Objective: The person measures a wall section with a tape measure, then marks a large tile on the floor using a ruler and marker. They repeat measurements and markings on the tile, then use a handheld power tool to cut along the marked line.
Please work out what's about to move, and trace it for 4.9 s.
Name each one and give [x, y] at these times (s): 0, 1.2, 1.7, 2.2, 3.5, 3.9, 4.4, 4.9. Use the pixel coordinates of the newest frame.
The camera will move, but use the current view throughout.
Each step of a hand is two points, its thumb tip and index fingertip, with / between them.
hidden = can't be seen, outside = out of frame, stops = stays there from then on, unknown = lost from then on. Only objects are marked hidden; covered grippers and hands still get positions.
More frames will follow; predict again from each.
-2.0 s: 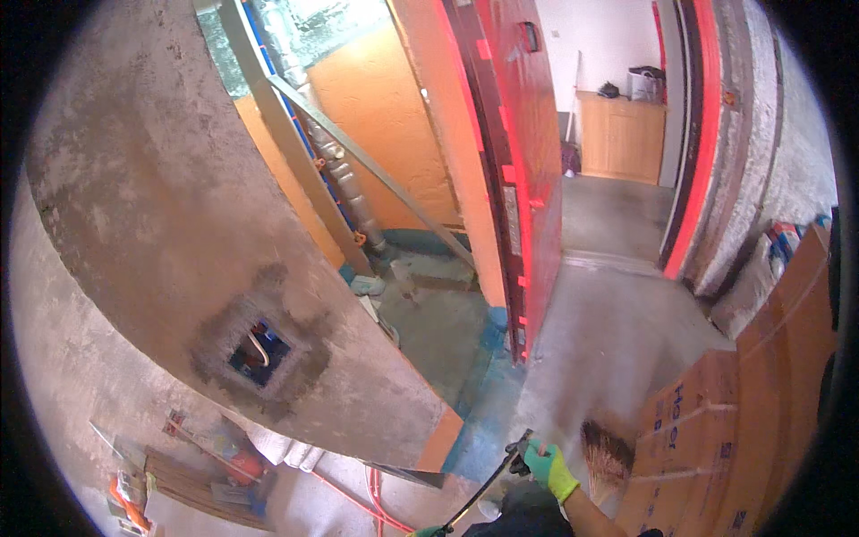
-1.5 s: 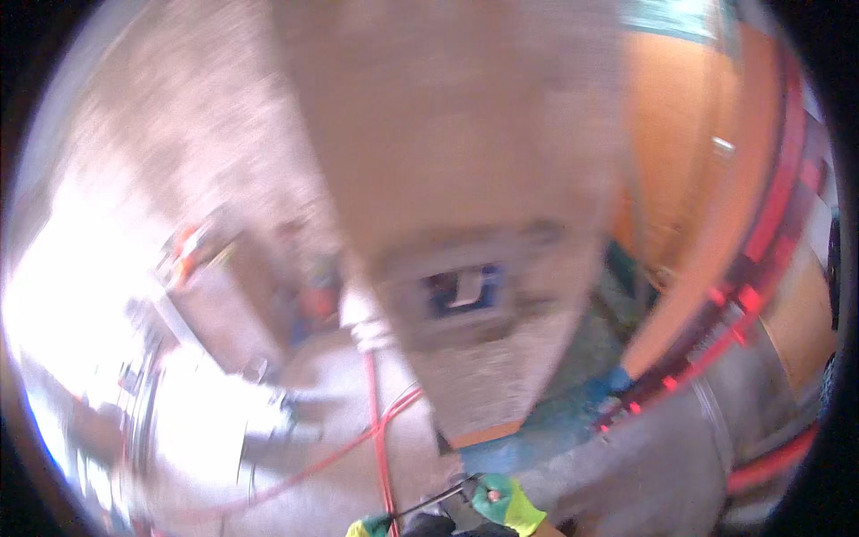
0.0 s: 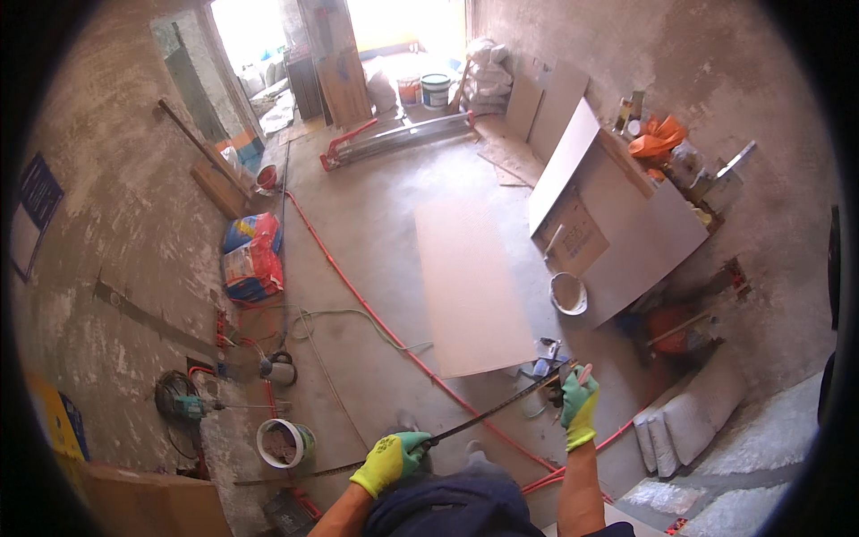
long steel ruler: [443, 435] [434, 294] [436, 286] [432, 290] [433, 284] stops
pink and white marker: [584, 375] [537, 277] [537, 275] [535, 267] [514, 265] stops
left hand: [422, 449]/[430, 438] [424, 296]/[429, 301] [426, 291]/[434, 295] [420, 294]/[425, 299] [412, 287]/[417, 291] stops
right hand: [574, 366]/[569, 384] [530, 277]/[528, 280] [530, 281]/[528, 283] [527, 271]/[527, 276] [505, 265]/[521, 269] stops

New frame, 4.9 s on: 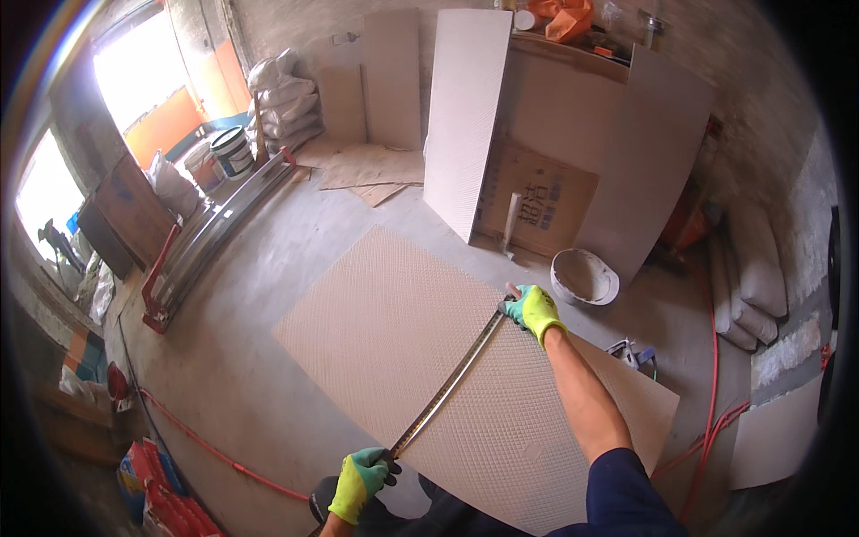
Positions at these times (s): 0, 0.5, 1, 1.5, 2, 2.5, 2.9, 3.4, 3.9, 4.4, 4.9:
long steel ruler: [409, 435] [412, 436] [412, 436] [415, 438] [413, 438] [414, 439] [408, 445] [382, 455] [392, 441] [393, 445] [398, 446]
pink and white marker: [513, 290] [517, 288] [541, 293] [527, 273] [518, 273] [517, 274] [529, 295] [471, 357] [470, 357] [482, 348] [457, 361]
left hand: [381, 467]/[394, 458] [388, 463]/[397, 458] [387, 466]/[399, 460] [387, 467]/[400, 461] [387, 467]/[400, 463] [387, 467]/[400, 463] [379, 476]/[392, 463] [350, 480]/[360, 465] [368, 461]/[379, 458] [377, 461]/[387, 460] [383, 458]/[397, 454]
right hand: [503, 305]/[509, 296] [509, 298]/[511, 299] [528, 284]/[518, 291] [507, 289]/[505, 292] [502, 294]/[504, 296] [501, 294]/[501, 296] [507, 304]/[502, 305] [450, 358]/[453, 359] [450, 354]/[450, 352] [456, 352]/[455, 350] [438, 379]/[437, 381]

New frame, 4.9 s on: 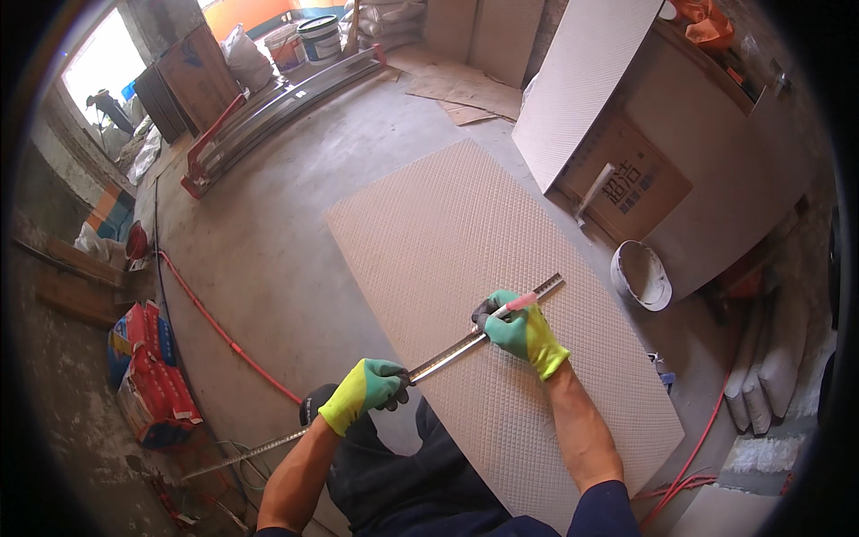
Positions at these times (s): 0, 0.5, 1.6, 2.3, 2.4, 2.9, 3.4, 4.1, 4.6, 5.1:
long steel ruler: [417, 375] [418, 374] [418, 374] [418, 374] [418, 374] [417, 373] [418, 374] [344, 409] [330, 411] [273, 440]
pink and white marker: [511, 306] [509, 306] [505, 307] [506, 307] [506, 305] [505, 305] [509, 304] [437, 372] [408, 387] [428, 383]
left hand: [395, 383]/[411, 382] [398, 382]/[410, 384] [399, 381]/[410, 383] [400, 382]/[410, 384] [399, 382]/[410, 384] [400, 381]/[410, 383] [400, 380]/[412, 382] [326, 414]/[342, 404] [319, 415]/[328, 412] [387, 373]/[403, 368]
right hand: [486, 318]/[484, 320] [486, 318]/[482, 320] [483, 320]/[479, 322] [485, 319]/[480, 321] [484, 318]/[481, 320] [484, 318]/[481, 321] [485, 301]/[478, 289] [440, 370]/[431, 341] [406, 386]/[392, 351] [424, 378]/[421, 345]

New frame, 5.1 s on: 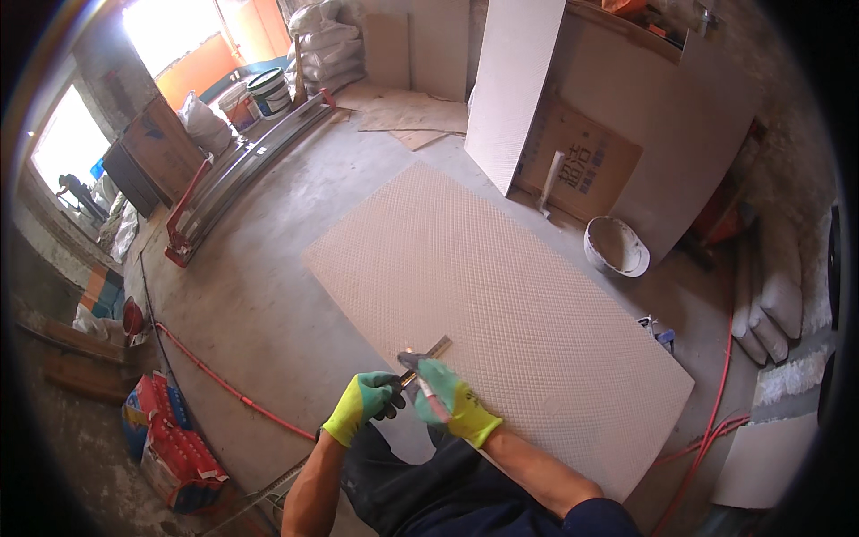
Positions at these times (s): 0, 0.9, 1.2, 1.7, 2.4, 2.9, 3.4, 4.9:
long steel ruler: [295, 471] [324, 395] [466, 352] [493, 367] [499, 367] [495, 365] [482, 353] [463, 305]
pink and white marker: [427, 391] [477, 407] [593, 456] [637, 496] [633, 490] [632, 488] [683, 446] [525, 344]
left hand: [389, 391]/[403, 384] [442, 399]/[453, 391] [519, 401]/[530, 395] [541, 408]/[548, 405] [547, 407]/[548, 406] [547, 408]/[549, 407] [554, 415]/[558, 415] [585, 414]/[593, 400]
right hand: [422, 387]/[412, 357] [480, 407]/[467, 387] [590, 451]/[593, 433] [632, 489]/[649, 475] [629, 485]/[643, 471] [626, 485]/[640, 470] [681, 434]/[679, 416] [510, 344]/[505, 332]

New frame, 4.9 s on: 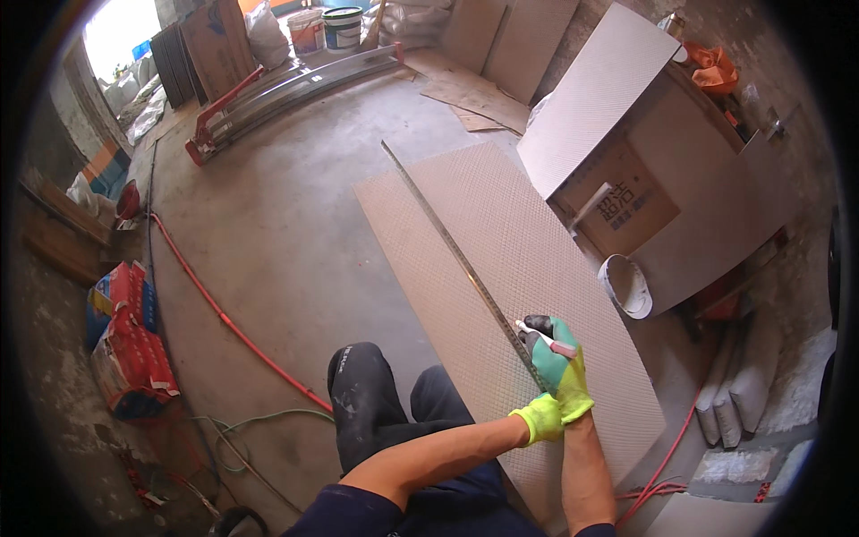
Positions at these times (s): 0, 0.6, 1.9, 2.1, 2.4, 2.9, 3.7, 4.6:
long steel ruler: [481, 289] [488, 301] [486, 297] [488, 297] [488, 299] [488, 300] [426, 529] hidden
pink and white marker: [548, 340] [563, 348] [528, 348] [529, 348] [529, 350] [553, 356] outside hidden
left hand: [561, 426]/[572, 415] [565, 430]/[583, 418] [563, 427]/[571, 422] [565, 427]/[572, 422] [567, 426]/[573, 422] [562, 422]/[565, 419] [386, 515]/[405, 513] unknown
right hand: [535, 335]/[531, 323] [547, 341]/[543, 329] [526, 346]/[519, 332] [525, 347]/[520, 333] [527, 348]/[524, 334] [559, 359]/[557, 342] outside unknown

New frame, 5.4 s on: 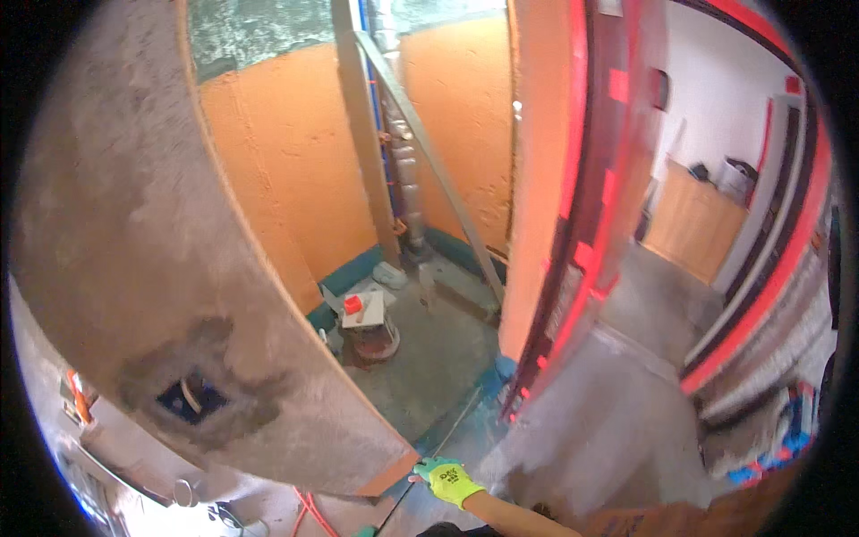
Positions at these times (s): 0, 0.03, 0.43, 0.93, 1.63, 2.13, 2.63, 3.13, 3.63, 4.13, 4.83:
long steel ruler: [400, 501] [401, 493] [422, 366] [393, 322] [405, 186] [395, 171] [395, 166] [394, 165] [395, 164] [393, 183] [430, 339]
pink and white marker: [416, 477] [417, 467] [433, 322] [409, 295] [427, 194] [426, 167] [425, 167] [424, 167] [424, 168] [425, 226] [448, 374]
left hand: [371, 536]/[372, 531] outside/[372, 532] [369, 479]/[367, 476] [362, 367]/[360, 368] [372, 211]/[372, 206] [371, 182]/[374, 180] [371, 177]/[373, 175] [373, 174]/[374, 171] [374, 172]/[374, 169] [356, 177]/[359, 175] [431, 260]/[435, 258]
right hand: [425, 479]/[416, 471] [426, 469]/[418, 462] [433, 330]/[428, 325] [410, 297]/[407, 296] [423, 194]/[426, 194] [423, 169]/[425, 168] [421, 169]/[424, 168] [421, 167]/[423, 169] [420, 167]/[423, 170] [423, 224]/[426, 228] [442, 372]/[449, 373]

